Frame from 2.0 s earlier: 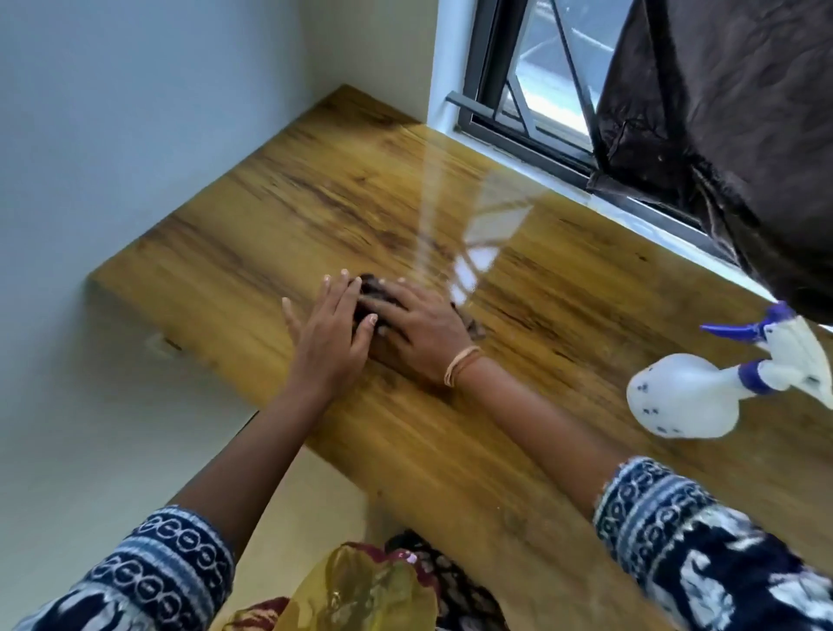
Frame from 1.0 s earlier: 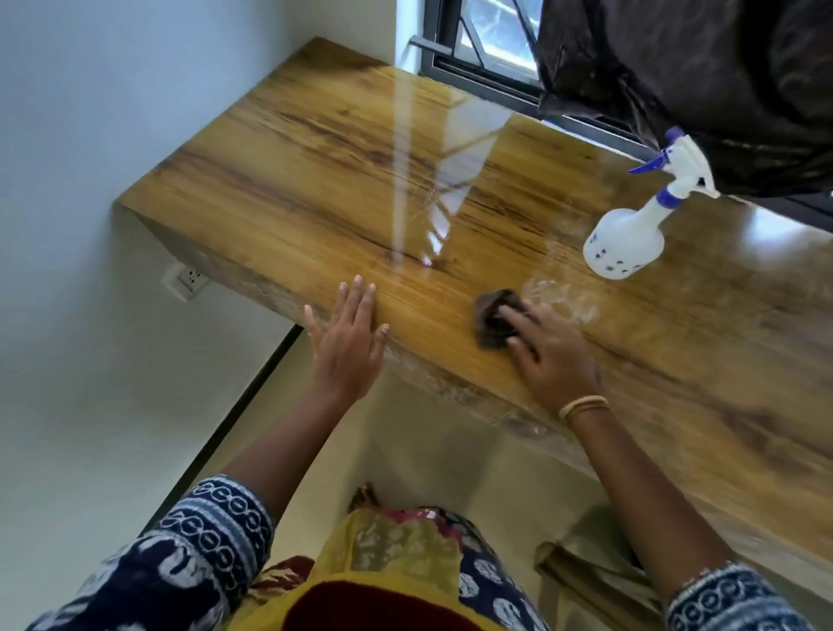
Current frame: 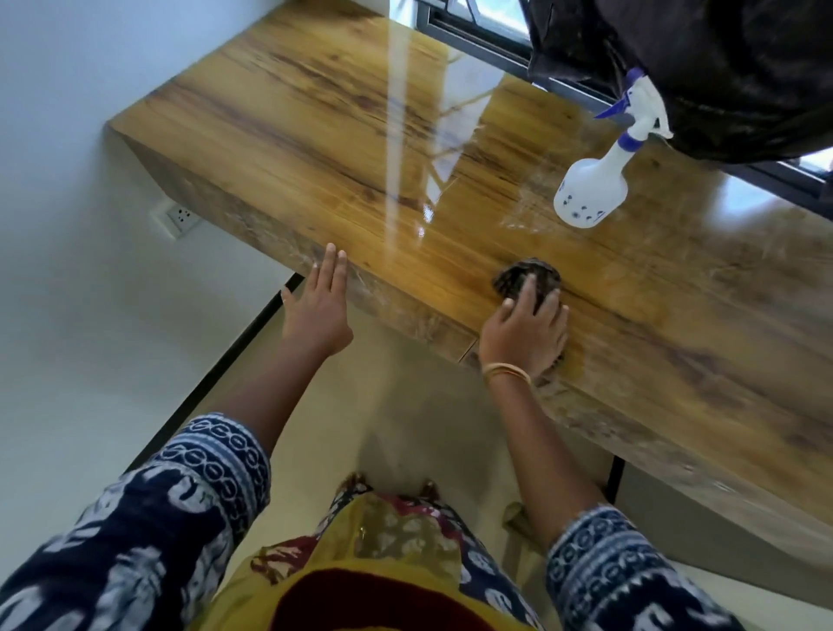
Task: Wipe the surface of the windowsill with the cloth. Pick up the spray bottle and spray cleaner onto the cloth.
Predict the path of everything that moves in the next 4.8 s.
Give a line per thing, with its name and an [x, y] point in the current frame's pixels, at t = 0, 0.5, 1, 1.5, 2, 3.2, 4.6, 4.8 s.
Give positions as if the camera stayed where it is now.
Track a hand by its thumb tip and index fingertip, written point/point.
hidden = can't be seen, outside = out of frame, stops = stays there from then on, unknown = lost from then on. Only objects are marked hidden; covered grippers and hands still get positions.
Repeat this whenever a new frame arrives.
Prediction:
dark checkered cloth: [528, 282] [449, 285] [584, 298] [699, 230] [728, 183] [731, 183] [535, 107] [547, 125]
white spray bottle with blue trigger: [603, 174] [603, 174] [603, 174] [610, 173] [607, 207] [596, 221] [437, 99] [435, 101]
left hand: [332, 321]/[334, 251] [339, 312]/[337, 254] [503, 241]/[510, 203] [648, 156]/[588, 91] [679, 168]/[693, 155] [683, 190]/[678, 173] [466, 52]/[451, 38] [459, 76]/[421, 42]
right hand: [502, 303]/[521, 280] [458, 308]/[464, 282] [616, 279]/[606, 272] [719, 226]/[702, 206] [755, 153]/[706, 161] [750, 169]/[717, 160] [557, 80]/[526, 93] [561, 96]/[532, 110]

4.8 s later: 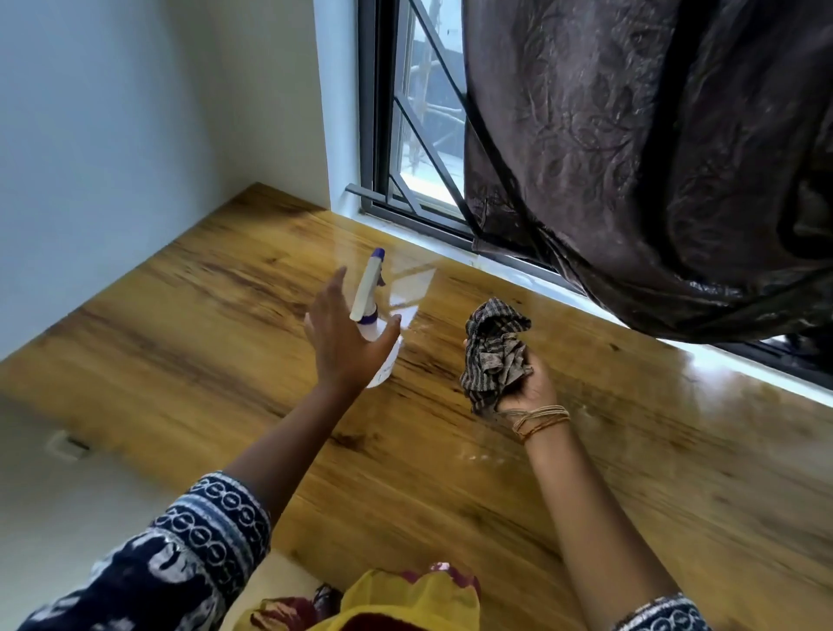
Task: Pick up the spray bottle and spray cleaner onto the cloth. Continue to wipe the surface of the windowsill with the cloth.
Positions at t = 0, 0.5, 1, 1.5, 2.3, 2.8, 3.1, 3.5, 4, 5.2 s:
dark checkered cloth: [496, 354] [476, 401] [514, 339] [459, 546] [481, 419] [487, 391] [569, 309] [557, 346] [505, 383] [437, 575]
left hand: [393, 320]/[349, 284] [427, 448]/[423, 424] [422, 487]/[406, 451] [407, 540]/[382, 503] [423, 537]/[404, 494] [511, 439]/[467, 389] [544, 440]/[498, 377] [547, 435]/[499, 374] [534, 447]/[486, 399] [371, 544]/[352, 500]
right hand: [506, 331]/[478, 333] [479, 431]/[467, 404] [526, 357]/[516, 336] [491, 580]/[458, 562] [507, 434]/[481, 417] [516, 402]/[494, 381] [572, 327]/[564, 308] [568, 368]/[553, 344] [536, 397]/[515, 376] [486, 619]/[450, 598]

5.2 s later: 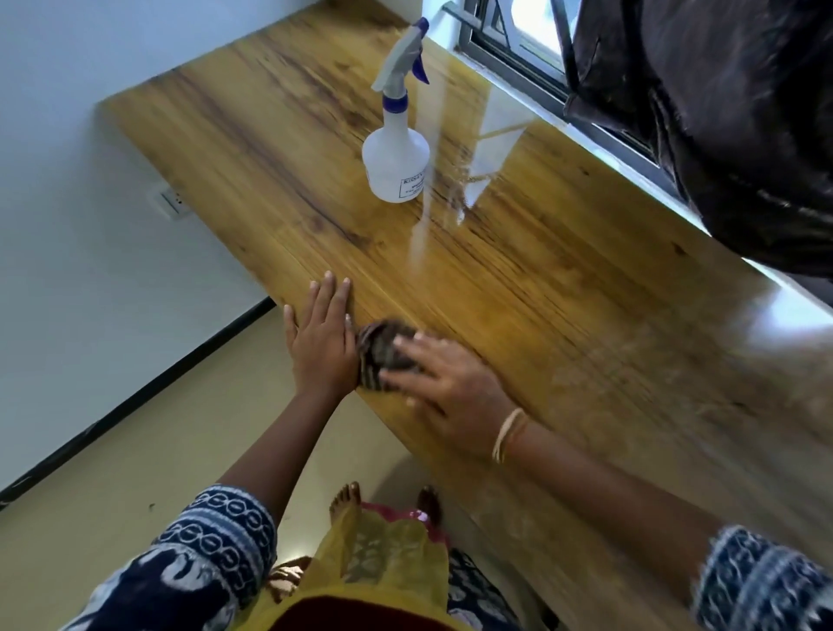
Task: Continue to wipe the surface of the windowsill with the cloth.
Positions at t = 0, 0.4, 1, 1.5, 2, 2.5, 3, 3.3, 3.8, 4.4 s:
dark checkered cloth: [387, 354] [641, 246] [602, 342] [618, 407] [777, 276] [746, 255] [719, 336] [762, 355] [520, 478] [471, 451]
left hand: [344, 316]/[341, 280] [396, 318]/[392, 282] [542, 324]/[549, 298] [600, 336]/[603, 300] [604, 337]/[604, 301] [604, 335]/[606, 299] [602, 335]/[603, 301] [600, 336]/[604, 302] [523, 368]/[534, 338] [411, 411]/[425, 374]
right hand: [416, 401]/[392, 375] [622, 271]/[627, 249] [638, 367]/[625, 336] [638, 448]/[618, 417] [729, 292]/[735, 271] [730, 278]/[741, 256] [691, 386]/[693, 354] [764, 389]/[766, 356] [537, 528]/[524, 487] [470, 508]/[465, 469]

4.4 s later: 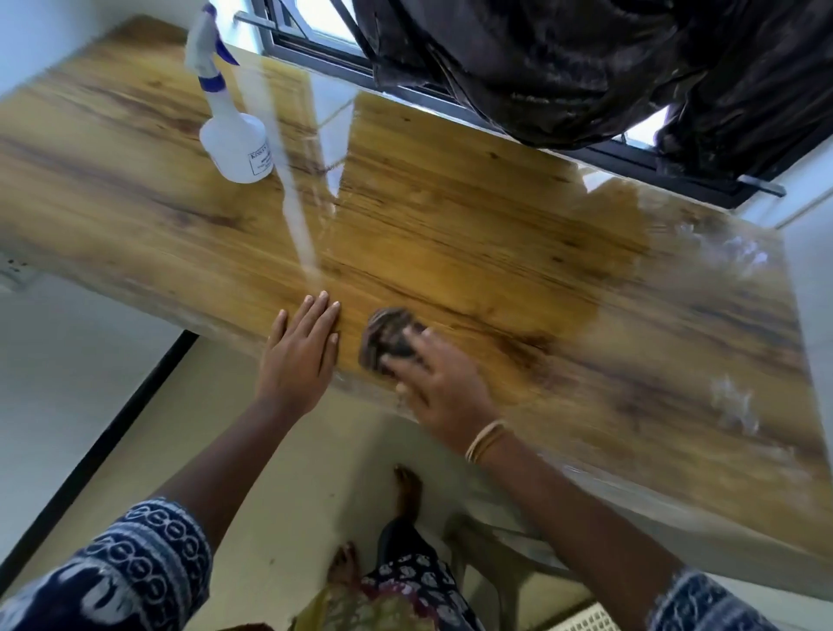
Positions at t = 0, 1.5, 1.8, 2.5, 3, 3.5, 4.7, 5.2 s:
dark checkered cloth: [391, 341] [306, 212] [351, 181] [457, 291] [446, 309] [618, 364] [650, 286] [576, 223]
left hand: [330, 334]/[332, 305] [324, 336]/[327, 305] [325, 335]/[327, 304] [332, 340]/[328, 311] [362, 361]/[350, 325] [364, 363]/[350, 325] [544, 312]/[533, 282] [572, 272]/[542, 229]
right hand: [406, 384]/[392, 359] [323, 242]/[304, 226] [378, 197]/[369, 179] [457, 327]/[457, 300] [429, 354]/[434, 327] [585, 382]/[605, 365] [635, 314]/[642, 293] [579, 252]/[575, 232]

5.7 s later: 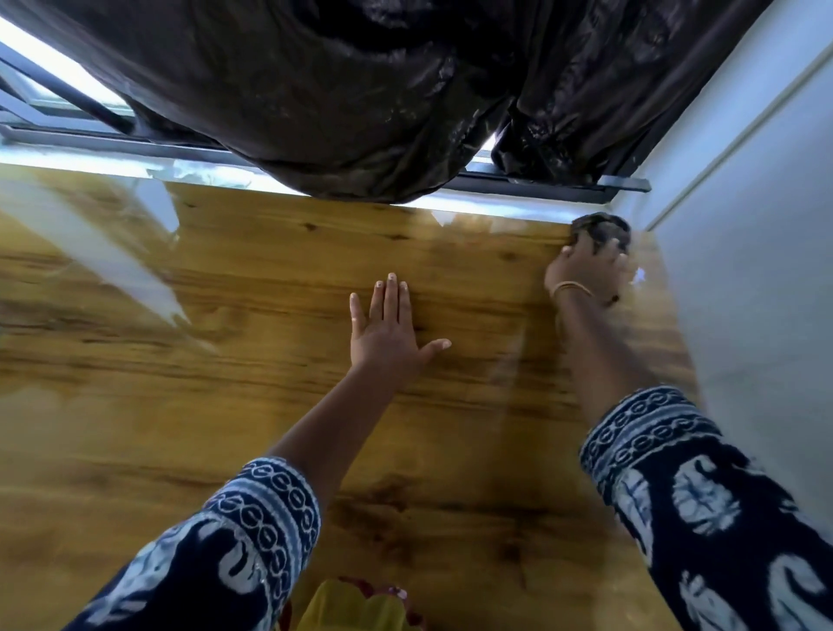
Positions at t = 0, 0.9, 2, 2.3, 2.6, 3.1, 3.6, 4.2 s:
dark checkered cloth: [600, 235] [579, 218] [551, 239] [484, 264] [600, 257] [410, 267] [460, 322] [604, 432]
left hand: [446, 335]/[399, 279] [448, 337]/[402, 276] [452, 334]/[404, 274] [433, 356]/[397, 292] [404, 394]/[356, 330] [389, 438]/[340, 364] [346, 516]/[304, 436] [382, 628]/[341, 535]
right hand: [571, 252]/[585, 238] [542, 238]/[552, 220] [526, 273]/[543, 248] [512, 294]/[516, 263] [560, 278]/[580, 259] [435, 305]/[434, 273] [434, 361]/[445, 331] [587, 467]/[602, 432]

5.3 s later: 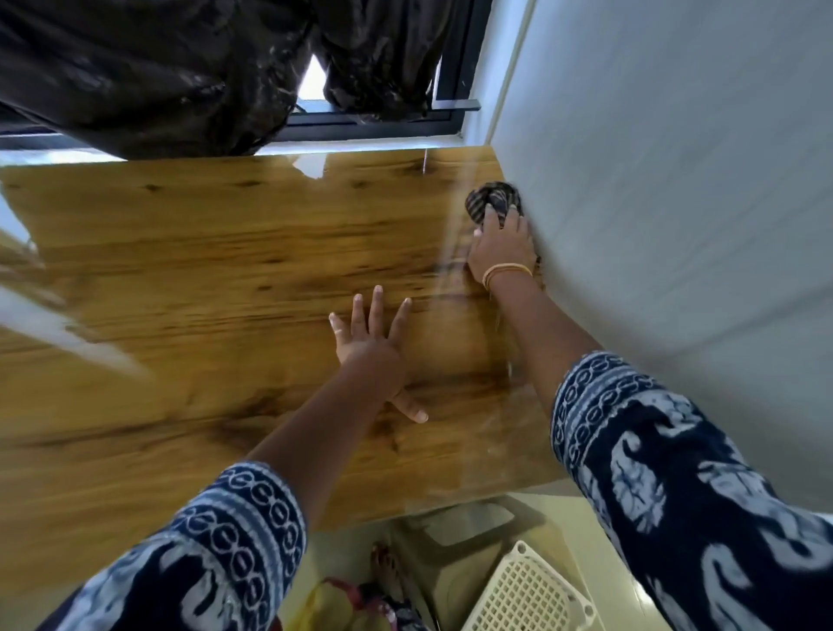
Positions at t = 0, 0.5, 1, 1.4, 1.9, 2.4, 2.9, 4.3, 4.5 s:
dark checkered cloth: [495, 206] [497, 240] [480, 165] [472, 176] [515, 260] [541, 331] [502, 326] [344, 298] [424, 340]
left hand: [424, 418]/[402, 297] [425, 416]/[402, 293] [422, 417]/[403, 297] [420, 417]/[401, 295] [422, 417]/[401, 293] [425, 417]/[404, 293] [316, 442]/[313, 401] [164, 530]/[157, 487] [169, 533]/[161, 487]
right hand: [481, 229]/[495, 206] [479, 270]/[498, 245] [465, 188]/[480, 168] [461, 212]/[474, 187] [488, 293]/[510, 266] [508, 366]/[540, 337] [476, 347]/[510, 317] [337, 321]/[349, 285] [401, 356]/[433, 328]

